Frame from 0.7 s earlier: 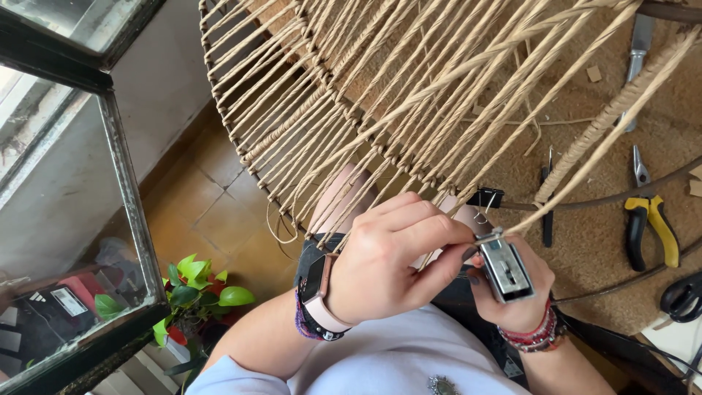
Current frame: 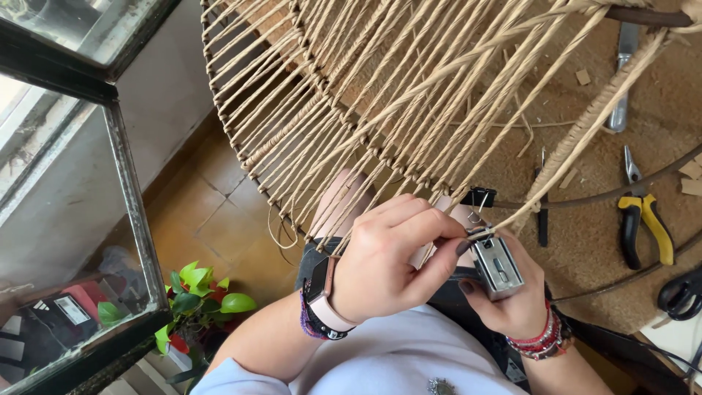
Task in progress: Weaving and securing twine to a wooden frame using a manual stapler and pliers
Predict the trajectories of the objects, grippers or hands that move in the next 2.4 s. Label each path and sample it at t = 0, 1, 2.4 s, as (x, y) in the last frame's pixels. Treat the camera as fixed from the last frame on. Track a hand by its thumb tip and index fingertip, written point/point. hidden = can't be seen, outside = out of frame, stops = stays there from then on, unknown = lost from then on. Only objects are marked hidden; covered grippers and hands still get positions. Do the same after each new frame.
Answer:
metal plier stapler: (496, 264) (647, 297) (639, 211)
yellow and black pliers: (639, 208) (639, 208) (650, 229)
tan twine strand: (581, 148) (582, 148) (579, 167)
left hand: (460, 241)/(458, 240) (506, 258)/(510, 234) (532, 262)/(529, 251)
right hand: (466, 281)/(483, 236) (592, 302)/(621, 272) (638, 245)/(670, 245)

